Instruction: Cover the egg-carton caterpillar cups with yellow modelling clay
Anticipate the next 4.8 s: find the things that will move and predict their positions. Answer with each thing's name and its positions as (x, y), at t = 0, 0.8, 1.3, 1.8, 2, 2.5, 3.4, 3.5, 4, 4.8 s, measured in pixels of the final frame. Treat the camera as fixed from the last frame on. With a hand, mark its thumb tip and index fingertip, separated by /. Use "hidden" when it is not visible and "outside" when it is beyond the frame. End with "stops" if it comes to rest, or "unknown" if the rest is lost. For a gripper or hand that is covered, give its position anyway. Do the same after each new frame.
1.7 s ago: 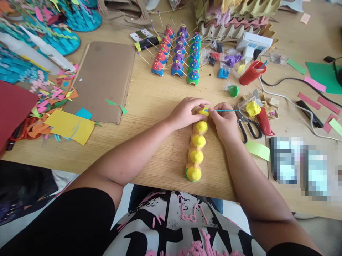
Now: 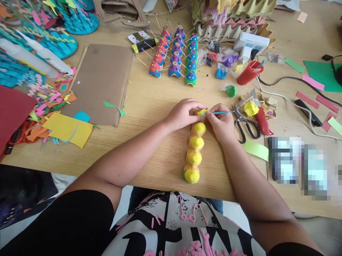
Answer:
thin blue sculpting tool: (217, 113) (216, 112) (217, 113) (222, 111) (222, 110) (216, 113) (216, 112) (216, 112) (218, 112) (225, 111)
right hand: (203, 111)/(210, 115) (202, 110)/(211, 114) (202, 109)/(212, 114) (212, 105)/(219, 112) (214, 105)/(221, 111) (203, 108)/(212, 114) (203, 108)/(213, 114) (202, 107)/(212, 114) (209, 105)/(217, 113) (217, 103)/(223, 111)

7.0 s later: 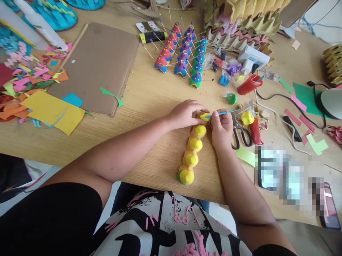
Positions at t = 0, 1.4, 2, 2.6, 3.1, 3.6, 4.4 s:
thin blue sculpting tool: (220, 114) (212, 115) (225, 112) (224, 112) (228, 114) (225, 113) (221, 113)
left hand: (204, 123)/(208, 113) (201, 121)/(207, 114) (202, 117)/(207, 113) (209, 112)/(206, 115) (205, 99)/(200, 108) (206, 105)/(201, 109) (201, 108)/(200, 107)
right hand: (214, 111)/(214, 116) (201, 114)/(207, 121) (219, 109)/(217, 113) (216, 109)/(214, 114) (220, 111)/(219, 114) (218, 110)/(216, 113) (210, 111)/(210, 115)

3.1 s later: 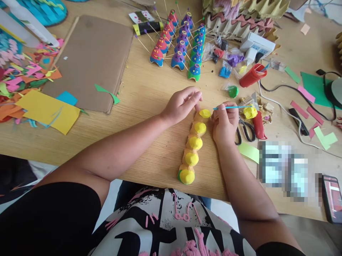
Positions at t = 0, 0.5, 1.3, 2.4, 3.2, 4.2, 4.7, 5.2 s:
egg-carton strip with yellow clay cups: (194, 144) (192, 141) (192, 142) (190, 139) (189, 138) (190, 138) (195, 137) (194, 138)
thin blue sculpting tool: (229, 107) (226, 107) (222, 107) (223, 107) (225, 106) (223, 106) (227, 106) (228, 109)
left hand: (203, 92)/(200, 102) (205, 99)/(200, 103) (200, 103)/(200, 102) (201, 95)/(200, 101) (199, 109)/(204, 103) (200, 97)/(198, 96) (205, 95)/(206, 98) (208, 101)/(203, 98)
right hand: (221, 104)/(220, 108) (218, 104)/(217, 107) (210, 105)/(210, 109) (215, 104)/(213, 109) (217, 103)/(215, 108) (214, 105)/(213, 109) (218, 104)/(217, 108) (220, 103)/(221, 108)

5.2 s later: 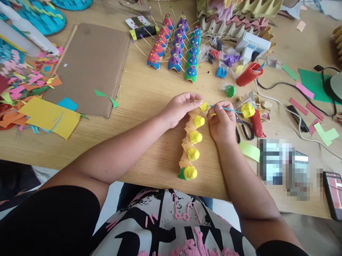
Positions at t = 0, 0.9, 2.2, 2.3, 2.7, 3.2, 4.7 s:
thin blue sculpting tool: (224, 109) (219, 111) (216, 113) (216, 113) (221, 112) stops
right hand: (217, 103)/(218, 107) (211, 105)/(211, 112) (202, 108)/(207, 117) (202, 107)/(206, 117) (212, 104)/(213, 116) (209, 105)/(211, 115) (209, 104)/(212, 115)

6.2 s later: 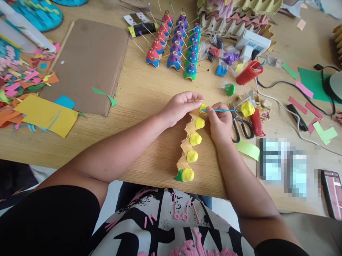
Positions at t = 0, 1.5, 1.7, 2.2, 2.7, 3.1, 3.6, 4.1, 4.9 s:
thin blue sculpting tool: (218, 110) (220, 109) (221, 109) (221, 109) (226, 107) (225, 107) (228, 108) (225, 107) (220, 110)
right hand: (207, 104)/(210, 115) (208, 103)/(211, 113) (209, 102)/(212, 113) (210, 102)/(214, 112) (221, 97)/(221, 111) (217, 98)/(218, 111) (221, 98)/(222, 111) (218, 98)/(219, 111) (211, 103)/(214, 108)

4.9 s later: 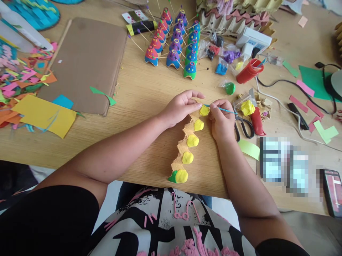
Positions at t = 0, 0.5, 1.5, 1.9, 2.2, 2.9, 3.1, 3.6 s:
thin blue sculpting tool: (220, 109) (220, 110) (219, 111) (220, 111) (222, 111) (215, 112) stops
left hand: (201, 105)/(204, 99) (200, 106)/(204, 98) (202, 105)/(203, 97) (201, 105)/(203, 98) (201, 105)/(203, 97) (199, 100)/(199, 93) stops
right hand: (211, 102)/(214, 107) (209, 105)/(214, 109) (211, 101)/(214, 111) (210, 101)/(214, 111) (213, 101)/(216, 110) (205, 106)/(208, 113) (205, 105)/(207, 112) (201, 106)/(207, 114)

